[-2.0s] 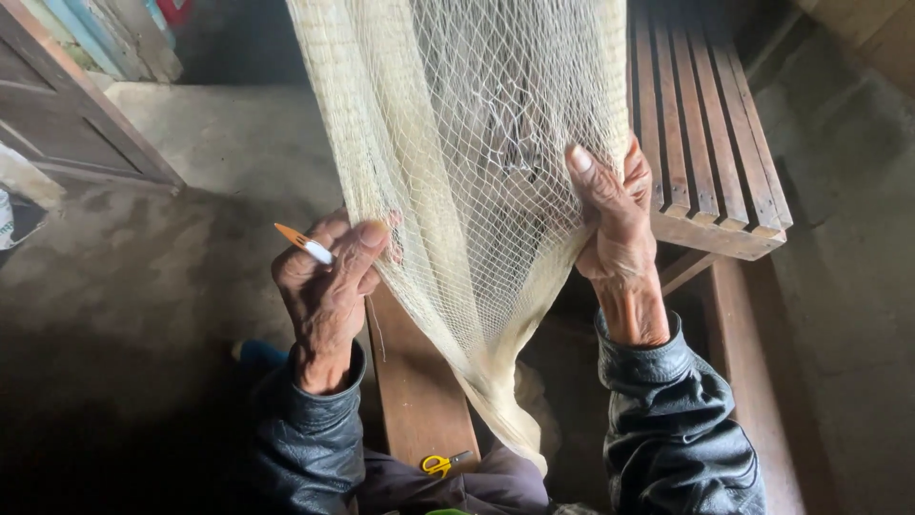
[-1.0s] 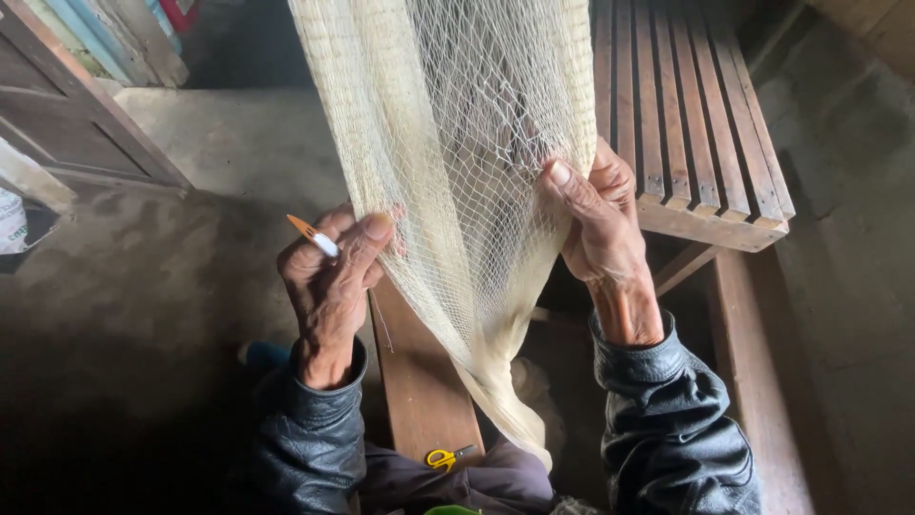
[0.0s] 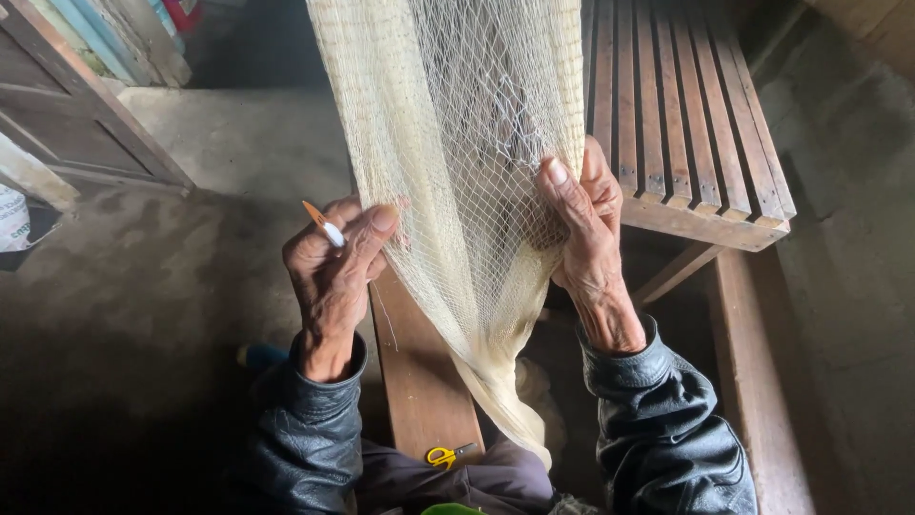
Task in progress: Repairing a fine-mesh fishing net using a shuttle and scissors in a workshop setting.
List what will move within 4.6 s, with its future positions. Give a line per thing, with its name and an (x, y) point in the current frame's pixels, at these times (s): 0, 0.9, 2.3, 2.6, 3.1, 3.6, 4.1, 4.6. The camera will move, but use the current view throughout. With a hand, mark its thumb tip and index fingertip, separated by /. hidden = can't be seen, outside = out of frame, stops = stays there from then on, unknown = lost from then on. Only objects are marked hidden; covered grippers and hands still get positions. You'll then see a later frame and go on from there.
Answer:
orange netting shuttle with white thread: (325, 225) (303, 237) (313, 222) (310, 228) (314, 225) (321, 225) (321, 223) (339, 208)
left hand: (391, 217)/(378, 224) (374, 227)/(364, 224) (375, 216)/(366, 214) (374, 220)/(361, 215) (375, 220)/(364, 214) (379, 222)/(370, 218) (379, 218)/(371, 213) (358, 218)/(373, 187)
right hand: (552, 165)/(550, 145) (581, 150)/(576, 135) (547, 168)/(545, 133) (542, 176)/(540, 141) (542, 179)/(542, 145) (550, 175)/(545, 145) (550, 176)/(546, 140) (544, 181)/(542, 147)

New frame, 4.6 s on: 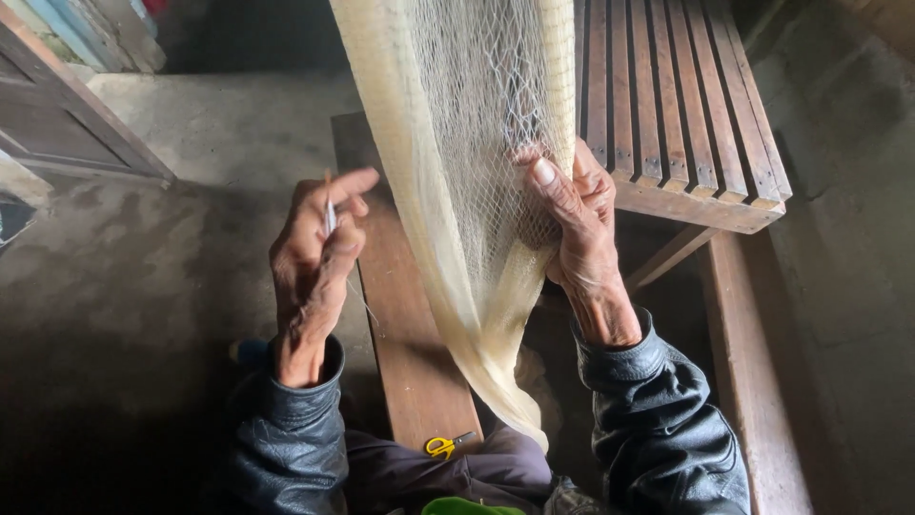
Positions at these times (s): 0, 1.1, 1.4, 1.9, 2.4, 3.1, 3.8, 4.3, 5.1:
cream mesh fishing net: (478, 183) (469, 188) (472, 187) (466, 185) stops
orange netting shuttle with white thread: (329, 205) (350, 179) (337, 199) (336, 207) (339, 211) (342, 208) (343, 211) stops
left hand: (349, 216)/(364, 181) (412, 177)/(409, 169) (406, 174)/(401, 175) (406, 176)/(401, 178) (416, 183)/(408, 183) (417, 179)/(408, 177) (416, 182)/(409, 180) (416, 187)/(411, 186) (410, 193)/(406, 188)
right hand: (543, 171)/(540, 134) (529, 167)/(520, 135) (570, 140)/(551, 138) (537, 163)/(530, 151) (522, 168)/(526, 145) (551, 139)/(546, 130) (547, 149)/(540, 133) (541, 153)/(532, 139) (537, 155)/(530, 139)

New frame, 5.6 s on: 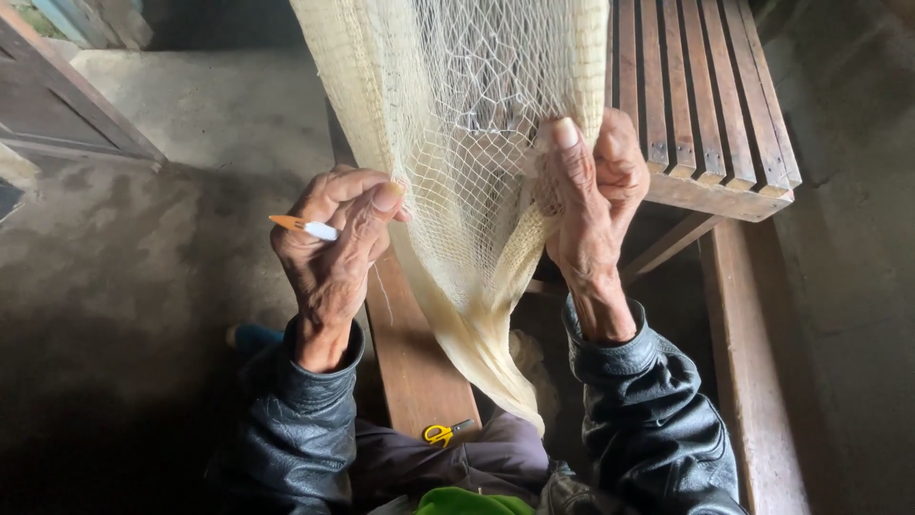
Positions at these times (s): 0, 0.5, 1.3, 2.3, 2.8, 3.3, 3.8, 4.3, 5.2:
cream mesh fishing net: (469, 172) (489, 169) (491, 175) (497, 184) (486, 184) (478, 184) (490, 187) (486, 186) (481, 185)
orange netting shuttle with white thread: (306, 226) (283, 228) (344, 243) (481, 197) (457, 198) (431, 199) (447, 203) (436, 202) (470, 152)
left hand: (392, 190)/(391, 183) (373, 191)/(368, 179) (409, 220)/(404, 170) (527, 133)/(534, 122) (485, 160)/(513, 159) (494, 167)/(506, 155) (490, 159)/(499, 149) (495, 165)/(506, 166) (452, 174)/(456, 150)
right hand: (564, 134)/(567, 111) (600, 129)/(619, 101) (560, 150)/(549, 129) (546, 161)/(560, 183) (544, 161)/(547, 166) (551, 153)/(564, 153) (554, 144)/(558, 140) (550, 142)/(552, 154) (559, 143)/(561, 146)

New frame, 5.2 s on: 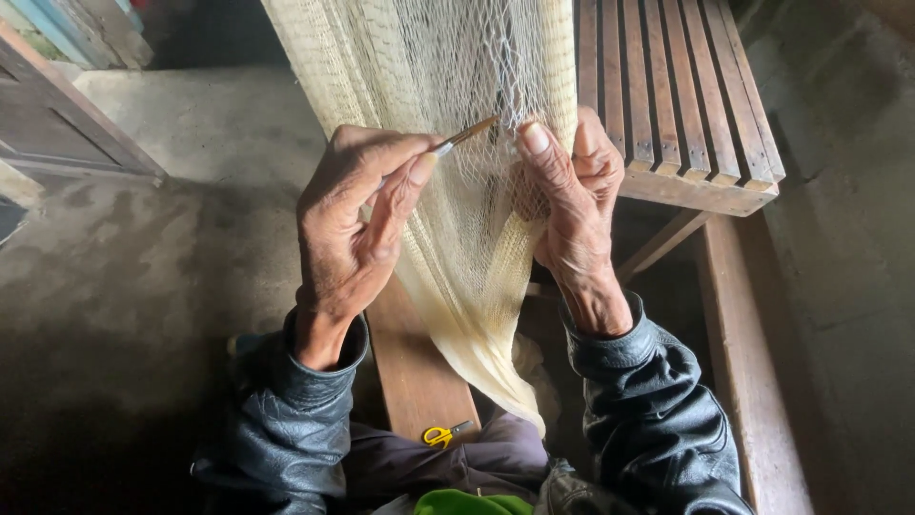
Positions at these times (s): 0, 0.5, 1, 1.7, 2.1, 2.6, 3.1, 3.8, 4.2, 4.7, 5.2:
orange netting shuttle with white thread: (448, 146) (458, 149) (474, 151) (345, 176) (330, 194) (439, 194) (470, 146) (464, 139) (468, 140) (478, 137) (529, 121)
left hand: (431, 168)/(433, 143) (445, 171)/(441, 145) (455, 171)/(451, 146) (444, 151)/(436, 141) (429, 148)/(415, 152) (408, 169)/(435, 170) (454, 157)/(448, 165) (449, 155)/(435, 190) (444, 160)/(437, 193) (459, 153)/(456, 143) (487, 135)/(497, 96)
right hand: (532, 135)/(535, 138) (533, 139)/(538, 146) (537, 140)/(540, 147) (518, 139)/(518, 136) (513, 137)/(515, 136) (516, 140)/(518, 143) (523, 143)/(535, 163) (519, 142)/(524, 156) (522, 143)/(521, 144) (517, 145)/(522, 153) (514, 147)/(525, 169)

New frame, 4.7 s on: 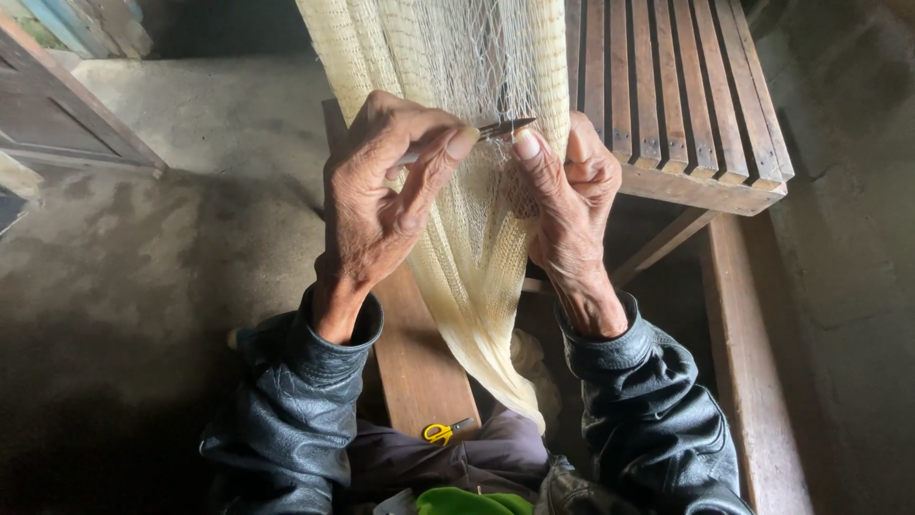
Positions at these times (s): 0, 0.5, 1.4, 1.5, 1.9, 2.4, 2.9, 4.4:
cream mesh fishing net: (466, 175) (473, 179) (468, 198) (458, 181) (457, 177) (463, 171) (458, 167) (455, 173)
orange netting shuttle with white thread: (483, 133) (537, 117) (325, 290) (279, 327) (190, 234) (371, 181) (133, 203) (199, 319)
left hand: (464, 150)/(461, 138) (493, 130)/(504, 91) (466, 154)/(477, 165) (382, 235)/(418, 196) (226, 258)/(212, 220) (384, 200)/(398, 195) (117, 216)/(199, 209) (199, 330)/(241, 340)
right hand: (523, 142)/(528, 150) (520, 144)/(531, 166) (500, 141)/(509, 167) (488, 133)/(507, 166) (502, 151)/(507, 158) (511, 147)/(512, 146) (507, 144)/(510, 142) (501, 150)/(504, 155)

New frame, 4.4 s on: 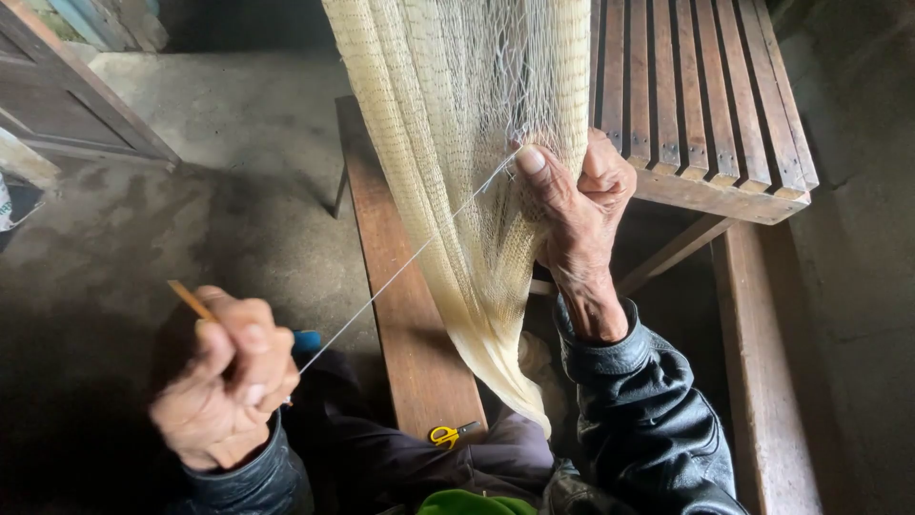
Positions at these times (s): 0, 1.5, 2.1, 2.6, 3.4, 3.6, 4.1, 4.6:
orange netting shuttle with white thread: (214, 322) (342, 256) (305, 313) (313, 305) (300, 242) (329, 199) (366, 184) (398, 200)
left hand: (214, 333)/(256, 343) (396, 258)/(405, 211) (359, 305)/(381, 282) (368, 300)/(382, 283) (380, 224)/(388, 199) (409, 189)/(401, 154) (457, 166)/(452, 130) (483, 170)/(473, 128)
right hand: (525, 155)/(527, 159) (497, 156)/(511, 176) (493, 159)/(503, 161) (500, 155)/(510, 168) (488, 162)/(503, 151) (491, 157)/(499, 166) (489, 159)/(489, 156) (492, 157)/(493, 150)

